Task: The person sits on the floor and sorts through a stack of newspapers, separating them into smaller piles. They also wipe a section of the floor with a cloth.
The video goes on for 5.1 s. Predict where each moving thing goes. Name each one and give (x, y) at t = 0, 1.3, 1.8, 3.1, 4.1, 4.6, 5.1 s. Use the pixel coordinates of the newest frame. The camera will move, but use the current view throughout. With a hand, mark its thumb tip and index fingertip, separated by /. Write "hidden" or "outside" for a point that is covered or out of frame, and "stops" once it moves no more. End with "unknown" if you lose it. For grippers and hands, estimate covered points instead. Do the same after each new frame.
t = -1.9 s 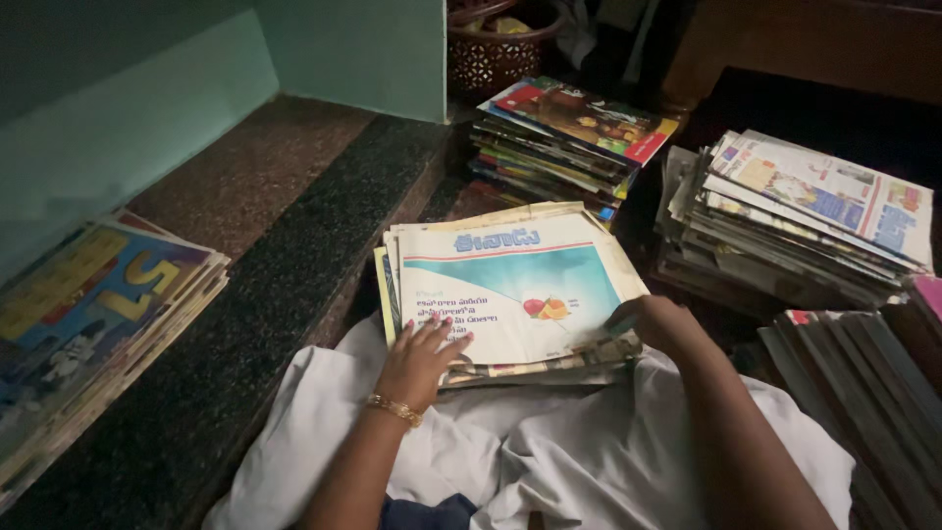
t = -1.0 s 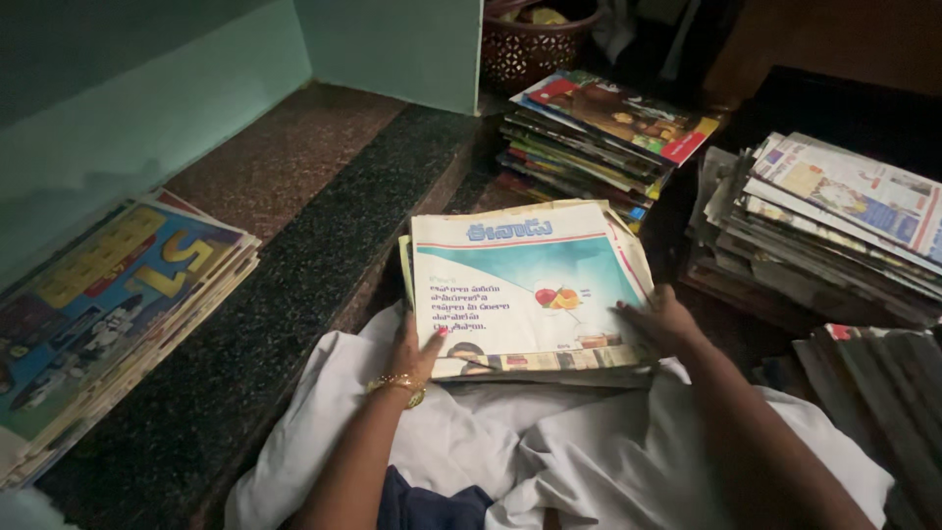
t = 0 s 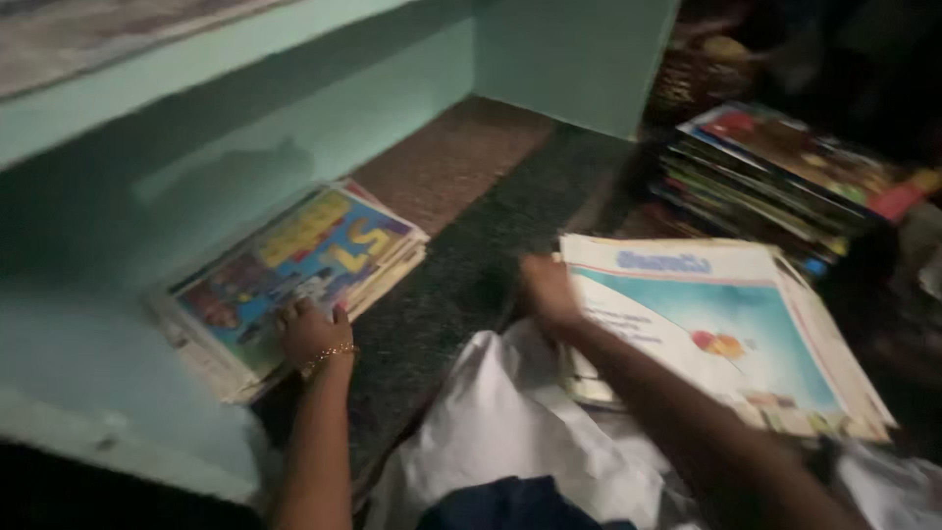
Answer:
newspaper with blue and yellow 51 advertisement: (291, 277) (613, 276) (667, 331) (719, 372) (719, 372) hidden hidden
white newspaper with cartoon and black text bars: hidden (288, 322) (288, 322) (307, 277) (675, 306) (767, 371) (766, 368)
left hand: (339, 305)/(305, 303) (591, 373)/(588, 372) (659, 434)/(660, 423) (344, 339)/(291, 321) (646, 381)/(651, 364) (705, 461)/(709, 428) (714, 456)/(710, 421)
right hand: (525, 293)/(528, 289) (661, 287)/(697, 238) (852, 433)/(829, 421) (492, 303)/(495, 287) (748, 365)/(708, 344) (804, 445)/(794, 443) (757, 426)/(783, 424)

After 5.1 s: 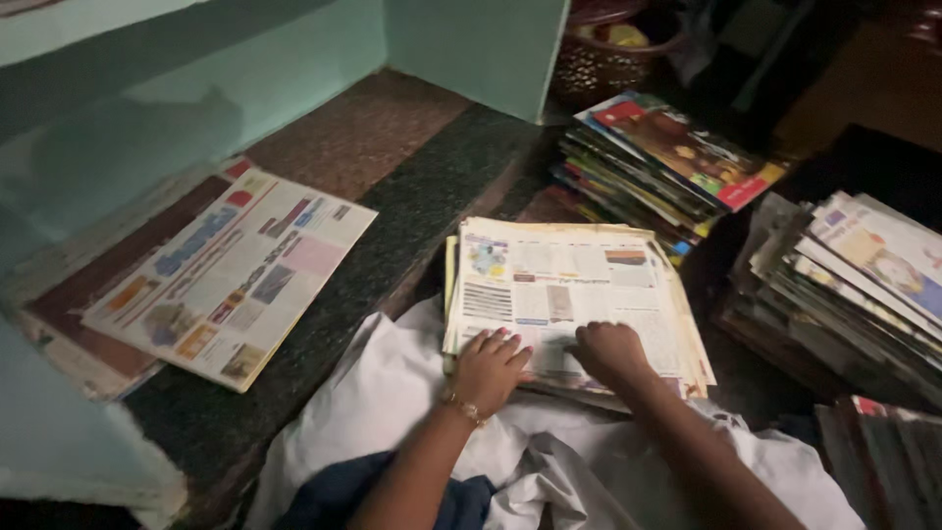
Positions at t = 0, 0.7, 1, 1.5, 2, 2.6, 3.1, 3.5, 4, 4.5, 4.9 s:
white newspaper with cartoon and black text bars: (562, 300) (535, 293) (535, 293) (535, 293) (535, 293) hidden hidden hidden hidden hidden hidden
newspaper with blue masthead and red patch: (233, 272) (210, 270) (299, 248) (528, 275) (558, 278) (564, 300) (566, 306) (559, 300) (557, 231) (565, 320) (574, 320)
left hand: (530, 375)/(530, 349) (239, 349)/(243, 321) (315, 314)/(319, 289) (503, 344)/(517, 319) (491, 353)/(513, 330) (507, 377)/(503, 337) (513, 373)/(511, 338) (501, 358)/(504, 347) (455, 232)/(474, 206) (503, 381)/(513, 353) (512, 386)/(508, 352)
right hand: (568, 349)/(588, 346) (335, 314)/(320, 283) (380, 267)/(348, 235) (597, 314)/(602, 317) (621, 332)/(613, 315) (624, 378)/(621, 369) (630, 377)/(628, 376) (635, 332)/(629, 335) (654, 212)/(656, 206) (644, 387)/(641, 382) (640, 393)/(646, 393)

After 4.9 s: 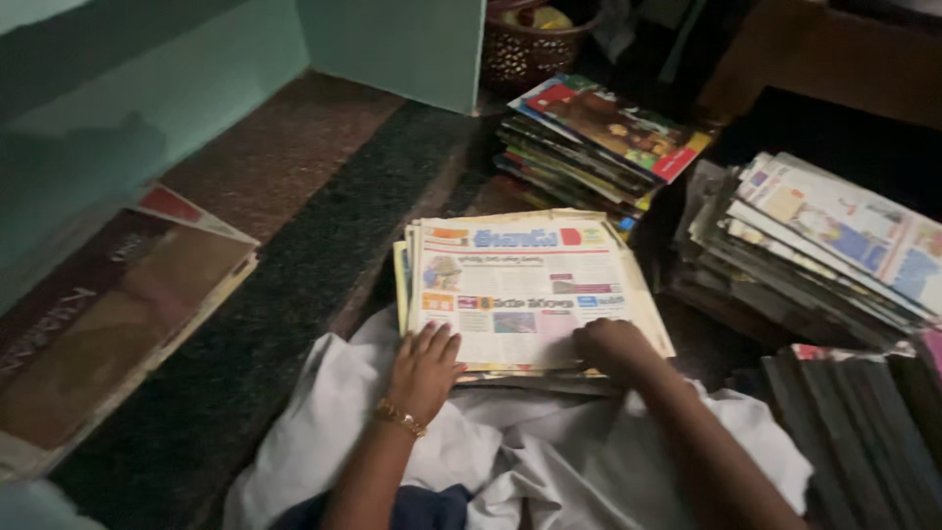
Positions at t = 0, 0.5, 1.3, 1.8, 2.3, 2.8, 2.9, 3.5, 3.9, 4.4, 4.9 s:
newspaper with blue masthead and red patch: (518, 294) (503, 273) (503, 273) (503, 273) hidden hidden hidden hidden hidden hidden hidden
newspaper with maroon Khazana advertisement: (103, 321) (101, 302) (190, 280) (384, 257) (504, 288) (503, 292) (494, 292) (467, 278) stops
white newspaper with blue and pink boxes: hidden hidden (82, 308) (82, 308) (82, 308) (82, 308) (82, 308) (115, 270) (108, 282) (355, 247) (478, 268)
left hand: (461, 366)/(454, 334) (164, 310)/(112, 292) (162, 338)/(166, 326) (355, 308)/(350, 311) (444, 351)/(454, 336) (452, 354)/(440, 316) (429, 338)/(422, 319) (197, 324)/(147, 306) (153, 341)/(155, 332) (281, 311)/(285, 312) (393, 336)/(388, 318)
right hand: (583, 353)/(588, 352) (347, 298)/(337, 273) (248, 279)/(233, 267) (446, 257)/(440, 258) (548, 329)/(550, 329) (537, 361)/(538, 323) (522, 352)/(522, 320) (270, 310)/(266, 272) (193, 310)/(158, 285) (426, 262)/(416, 256) (546, 309)/(539, 300)

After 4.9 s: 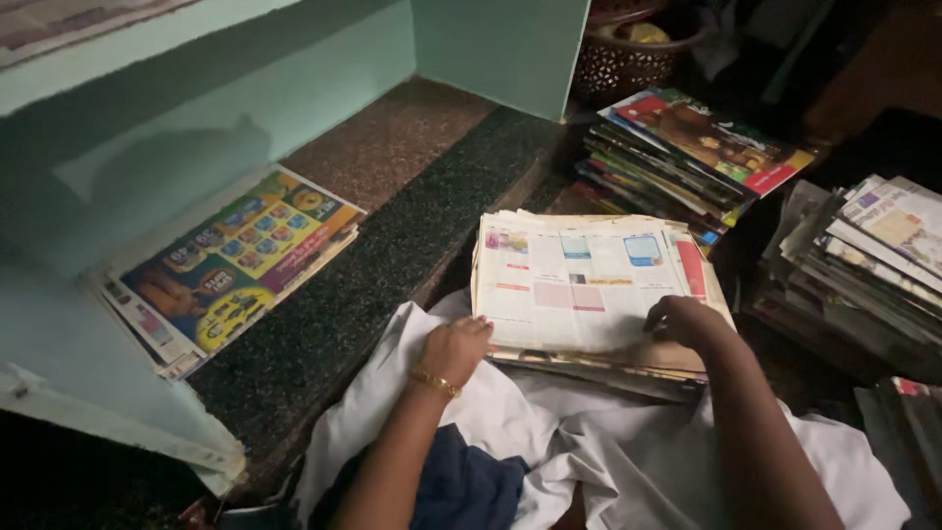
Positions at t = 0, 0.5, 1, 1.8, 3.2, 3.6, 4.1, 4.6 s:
white newspaper with blue and pink boxes: (581, 287) (597, 298) (595, 289) (595, 289) hidden hidden hidden hidden
newspaper with multicolored offers advertisement: (235, 265) (235, 265) (224, 240) (458, 238) (586, 307) (587, 287) stops
cream newspaper with green and red boxes: hidden hidden hidden (200, 273) (200, 273) (227, 253) (238, 245) (261, 266)
left hand: (493, 345)/(489, 326) (440, 310)/(421, 284) (251, 320)/(229, 306) (455, 297)/(452, 278) (484, 341)/(474, 306) (309, 302)/(262, 274) (294, 300)/(250, 252) (340, 324)/(285, 288)
right hand: (656, 341)/(647, 330) (533, 334)/(543, 289) (339, 293)/(293, 237) (515, 255)/(507, 259) (563, 351)/(564, 338) (370, 310)/(328, 266) (315, 293)/(271, 270) (357, 317)/(329, 288)

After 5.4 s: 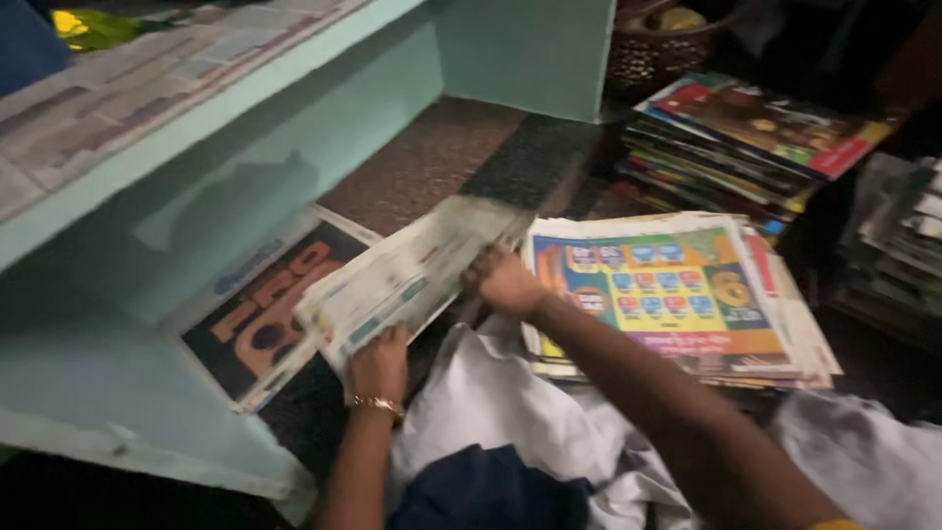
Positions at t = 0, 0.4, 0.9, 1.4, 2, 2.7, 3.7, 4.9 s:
cream newspaper with green and red boxes: (419, 280) (661, 309) (672, 306) (618, 269) (618, 269) (618, 269) hidden hidden
newspaper with iPhone Pro advertisement: (268, 306) (268, 306) (268, 306) (294, 276) (287, 272) (549, 251) (652, 298) (672, 396)
newspaper with red car advertisement: hidden hidden hidden hidden hidden (288, 293) (288, 293) (454, 295)
left hand: (397, 341)/(400, 329) (571, 357)/(578, 342) (539, 318)/(533, 310) (351, 302)/(310, 287) (340, 313)/(341, 313) (503, 306)/(510, 274) (480, 289)/(461, 272) (497, 325)/(493, 323)
right hand: (479, 292)/(471, 276) (729, 360)/(728, 351) (723, 396)/(721, 359) (519, 297)/(522, 272) (377, 301)/(358, 279) (612, 280)/(589, 257) (632, 323)/(621, 309) (524, 311)/(503, 288)

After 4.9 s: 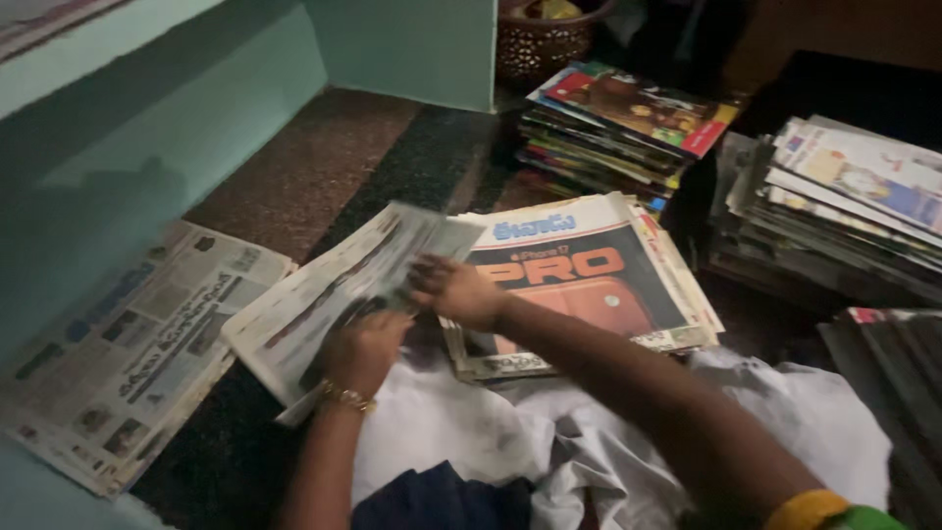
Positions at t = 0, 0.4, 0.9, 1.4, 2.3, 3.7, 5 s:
newspaper with red car advertisement: (353, 302) (588, 275) (588, 283) (560, 283) (560, 283) (560, 283) hidden
newspaper with blue masthead and green patch: (147, 346) (147, 346) (147, 346) (147, 346) (172, 309) (519, 243) (540, 266)
white newspaper with dark headline and small photos: hidden hidden hidden hidden hidden (135, 351) (165, 317)
left hand: (403, 327)/(398, 325) (518, 361)/(518, 342) (520, 345)/(498, 350) (360, 320)/(331, 318) (263, 354)/(246, 326) (458, 321)/(463, 314) (252, 339)/(239, 339)
right hand: (428, 306)/(403, 287) (640, 315)/(629, 293) (633, 356)/(625, 319) (460, 348)/(440, 304) (289, 349)/(240, 296) (593, 265)/(585, 263) (295, 340)/(243, 289)

